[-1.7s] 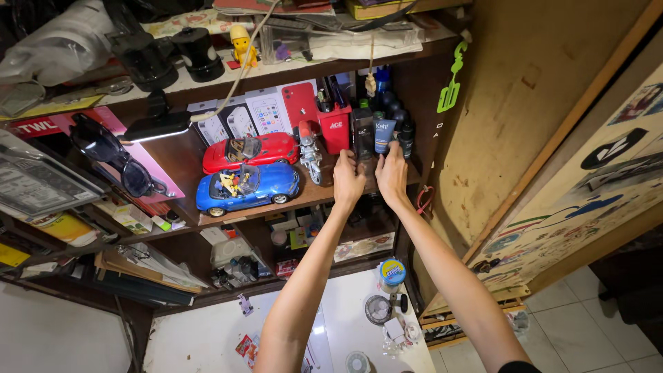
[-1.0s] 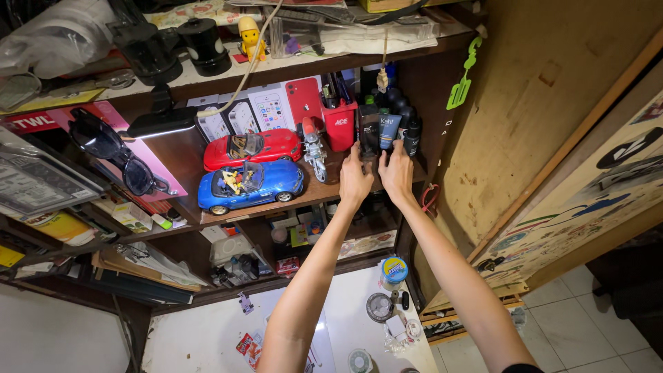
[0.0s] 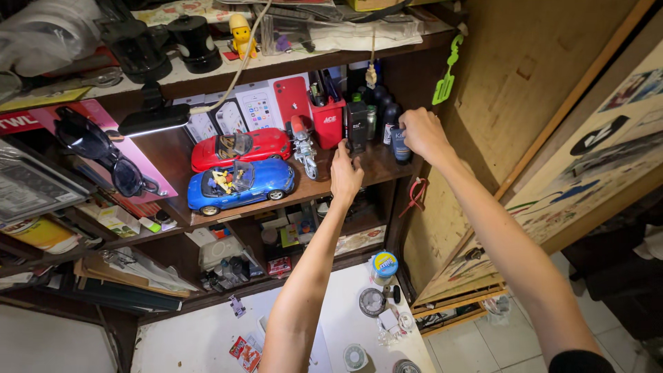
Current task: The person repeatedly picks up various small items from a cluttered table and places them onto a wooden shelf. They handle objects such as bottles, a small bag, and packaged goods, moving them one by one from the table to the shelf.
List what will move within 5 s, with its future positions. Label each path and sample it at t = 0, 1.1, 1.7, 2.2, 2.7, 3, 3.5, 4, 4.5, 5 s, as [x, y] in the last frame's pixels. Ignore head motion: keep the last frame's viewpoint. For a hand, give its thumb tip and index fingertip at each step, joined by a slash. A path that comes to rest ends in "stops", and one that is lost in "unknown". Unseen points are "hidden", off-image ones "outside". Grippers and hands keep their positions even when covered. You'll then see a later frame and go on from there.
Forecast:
blue face wash tube: [400, 144] [373, 130] [373, 129] [376, 125] [377, 134] stops
small round pale green container: [355, 357] [355, 357] [355, 357] [355, 357] [355, 357] [355, 357] [355, 357] [350, 357] [348, 344] [310, 360]
left hand: [355, 160]/[344, 139] [354, 160]/[342, 132] [353, 159]/[342, 134] [353, 159]/[342, 134] [349, 165]/[342, 150] [360, 281]/[358, 269] outside outside outside [315, 362]/[310, 349]
right hand: [409, 136]/[404, 129] [378, 117]/[376, 110] [377, 117]/[378, 107] [382, 115]/[379, 105] [386, 220]/[388, 215] [402, 294]/[402, 291] [413, 346]/[416, 334] outside/[353, 343] [353, 358]/[348, 331] outside/[314, 340]

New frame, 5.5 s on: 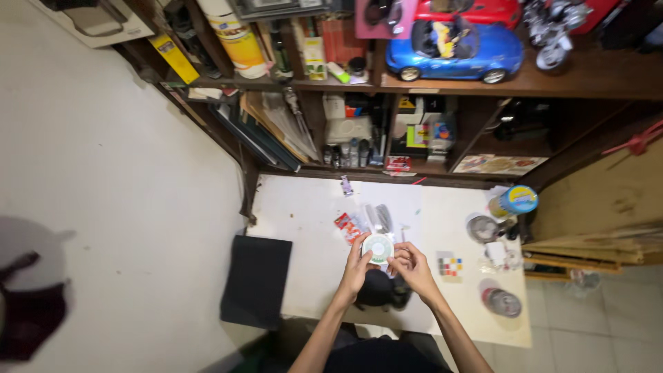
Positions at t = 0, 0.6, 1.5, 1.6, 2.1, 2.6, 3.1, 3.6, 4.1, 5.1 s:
small round pale green container: [377, 249] [337, 164] [335, 116] [333, 118] [337, 129] stops
small black cap: [523, 235] [523, 235] [523, 235] [523, 235] [523, 235] [523, 235] [523, 235] [518, 238] [497, 272] [492, 274]
left hand: [370, 253]/[371, 237] [308, 223]/[310, 211] [312, 224]/[313, 218] [314, 225]/[315, 219] [322, 220]/[314, 209] [400, 271]/[393, 251] [400, 279]/[396, 269] [423, 283]/[420, 274] [452, 279]/[450, 272] [428, 275]/[427, 268]
right hand: [390, 259]/[391, 250] [352, 164]/[357, 162] [336, 123]/[342, 119] [331, 127]/[336, 122] [332, 177]/[337, 172] [439, 281]/[440, 271] [503, 255]/[512, 237] [511, 235]/[516, 238] [488, 275]/[496, 271] [478, 238]/[470, 209]

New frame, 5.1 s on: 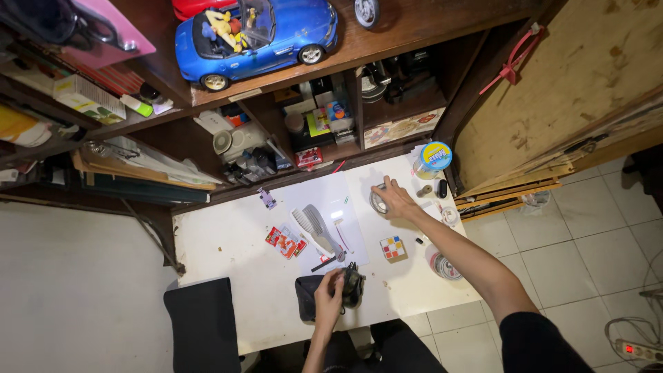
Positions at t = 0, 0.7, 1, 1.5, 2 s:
round silver tin: [381, 200] [335, 253] [271, 254] outside outside
left hand: [341, 278]/[340, 270] [320, 267]/[316, 251] [244, 283]/[245, 260] outside unknown
right hand: [388, 216]/[372, 189] [338, 286]/[330, 237] [274, 302]/[253, 277] outside unknown

